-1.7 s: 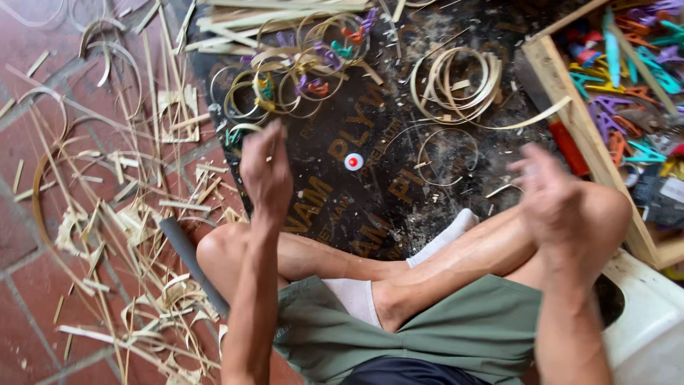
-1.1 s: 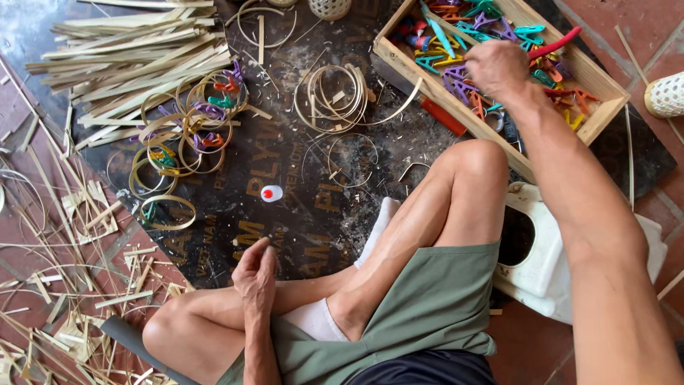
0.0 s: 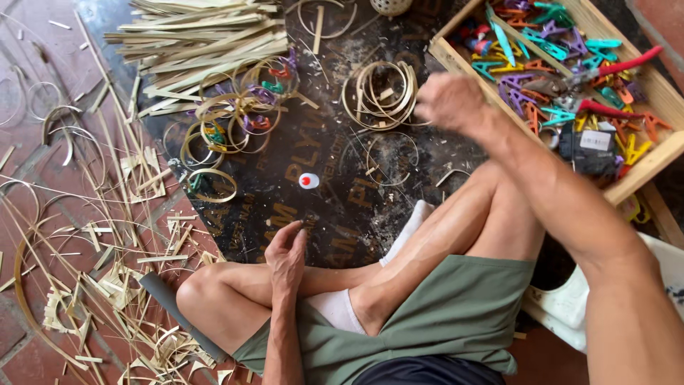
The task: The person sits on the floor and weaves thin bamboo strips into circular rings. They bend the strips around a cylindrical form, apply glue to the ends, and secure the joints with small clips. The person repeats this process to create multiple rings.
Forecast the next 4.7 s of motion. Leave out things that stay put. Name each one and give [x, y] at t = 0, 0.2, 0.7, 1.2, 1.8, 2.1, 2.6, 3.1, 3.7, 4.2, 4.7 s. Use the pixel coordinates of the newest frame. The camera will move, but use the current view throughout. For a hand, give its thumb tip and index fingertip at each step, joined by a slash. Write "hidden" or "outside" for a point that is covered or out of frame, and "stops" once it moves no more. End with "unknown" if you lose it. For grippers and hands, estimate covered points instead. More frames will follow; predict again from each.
curved bamboo strip: [395, 125] [397, 130] [366, 160] [323, 260] [340, 285] [331, 307] [312, 328] [321, 320] [311, 313] [311, 302] [318, 323]
left hand: [302, 232]/[299, 223] [305, 234]/[302, 224] [318, 226]/[321, 217] [342, 224]/[351, 206] [306, 243]/[301, 228] [315, 253]/[313, 236] [359, 315]/[346, 303] [362, 319]/[355, 306] [353, 327]/[354, 307] [357, 304]/[347, 289] [353, 324]/[337, 306]
right hand: [423, 106]/[436, 101] [416, 112]/[424, 115] [418, 156]/[419, 157] [399, 250]/[395, 243] [432, 187]/[454, 175] [423, 207]/[416, 194] [387, 299]/[380, 291] [390, 304]/[378, 297] [382, 306]/[369, 289] [371, 297]/[363, 295] [344, 327]/[341, 315]

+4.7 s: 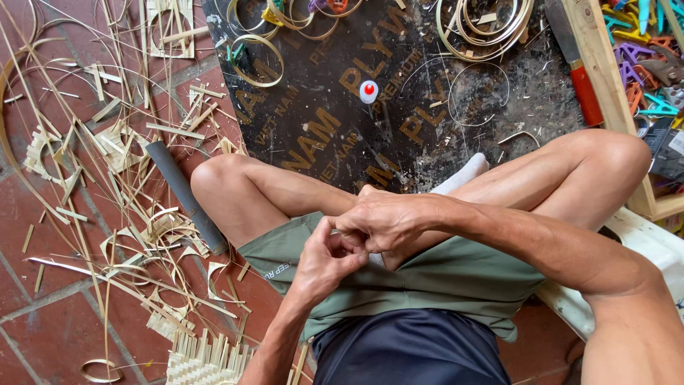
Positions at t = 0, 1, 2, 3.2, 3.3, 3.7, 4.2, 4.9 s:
curved bamboo strip: [353, 237] [361, 221] [340, 184] [366, 166] [366, 165] [369, 164] [363, 158] [347, 161]
small white glue bottle with red cap: [368, 92] [368, 92] [382, 90] [415, 190] [414, 190] [412, 191] [450, 138] [384, 76]
left hand: [365, 255]/[352, 233] [372, 255]/[359, 228] [354, 207]/[349, 183] [383, 195]/[377, 168] [384, 195]/[378, 168] [385, 195]/[379, 168] [377, 192]/[370, 164] [350, 187]/[346, 163]
right hand: [361, 254]/[362, 241] [369, 243]/[379, 232] [372, 101]/[378, 80] [425, 196]/[411, 166] [424, 195]/[409, 167] [420, 195]/[409, 167] [445, 158]/[439, 113] [414, 78]/[417, 70]

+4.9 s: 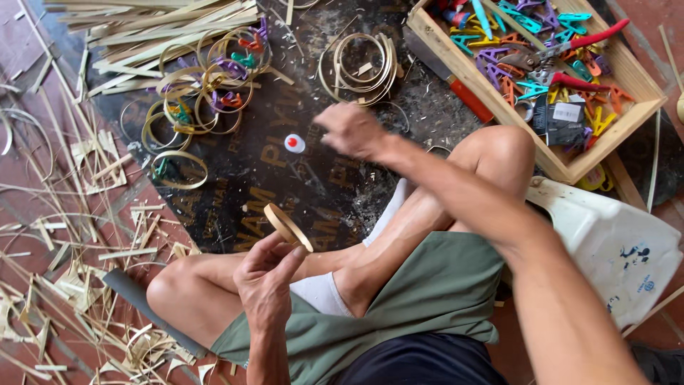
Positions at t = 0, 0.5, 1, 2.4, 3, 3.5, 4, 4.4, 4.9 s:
curved bamboo strip: [289, 228] [294, 224] [300, 225] [338, 226] [356, 276] [366, 301] [339, 282] [332, 291] [323, 287]
teal plastic clip: hidden hidden hidden [373, 239] [380, 238] [350, 257] [304, 244] [299, 246] [292, 244]
left hand: [300, 251]/[289, 229] [308, 244]/[297, 224] [315, 246]/[306, 225] [355, 258]/[352, 240] [342, 274]/[326, 242] [353, 285]/[345, 266] [319, 270]/[310, 245] [315, 274]/[304, 251] [303, 272]/[292, 254]
right hand: [331, 129]/[331, 122] [468, 55]/[470, 44] [474, 40]/[483, 28] [390, 245]/[371, 224] [389, 221]/[377, 230] [349, 231]/[348, 249] [344, 252]/[336, 241] [330, 257]/[332, 257] [334, 253]/[329, 241]

